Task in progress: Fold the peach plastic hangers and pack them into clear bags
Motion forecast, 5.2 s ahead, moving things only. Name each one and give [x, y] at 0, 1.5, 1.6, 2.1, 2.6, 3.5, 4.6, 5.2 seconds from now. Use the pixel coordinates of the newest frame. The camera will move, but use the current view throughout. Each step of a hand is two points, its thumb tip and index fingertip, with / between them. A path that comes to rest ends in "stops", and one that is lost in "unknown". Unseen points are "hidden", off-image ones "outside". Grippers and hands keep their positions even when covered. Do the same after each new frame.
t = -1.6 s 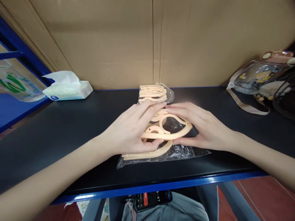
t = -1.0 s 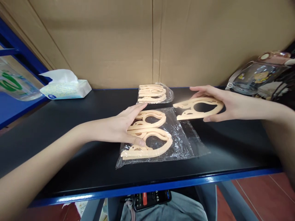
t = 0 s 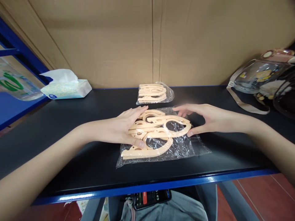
folded peach plastic hanger: [170, 128] [161, 131] [161, 130] [162, 130] [164, 128] [162, 128] [152, 128] [156, 128]
right hand: [187, 137]/[171, 110] [180, 134]/[167, 120] [180, 134]/[167, 120] [180, 136]/[169, 122] [183, 133]/[175, 120] [179, 137]/[174, 128] [171, 134]/[165, 120] [184, 114]/[175, 102]

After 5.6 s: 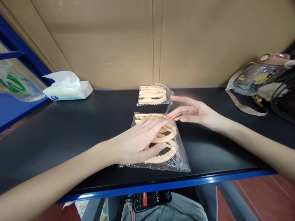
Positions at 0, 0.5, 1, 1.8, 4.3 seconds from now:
folded peach plastic hanger: [160, 133] [160, 133] [159, 133] [160, 125] hidden
clear plastic bag with peach hangers: [156, 141] [156, 139] [156, 139] [158, 134] [156, 90]
left hand: [166, 148]/[175, 125] [169, 146]/[171, 147] [166, 135]/[170, 133] [158, 120]/[167, 118] [148, 88]/[147, 89]
right hand: [179, 120]/[168, 100] [170, 133]/[157, 116] [172, 129]/[159, 113] [165, 119]/[166, 117] [160, 82]/[164, 74]

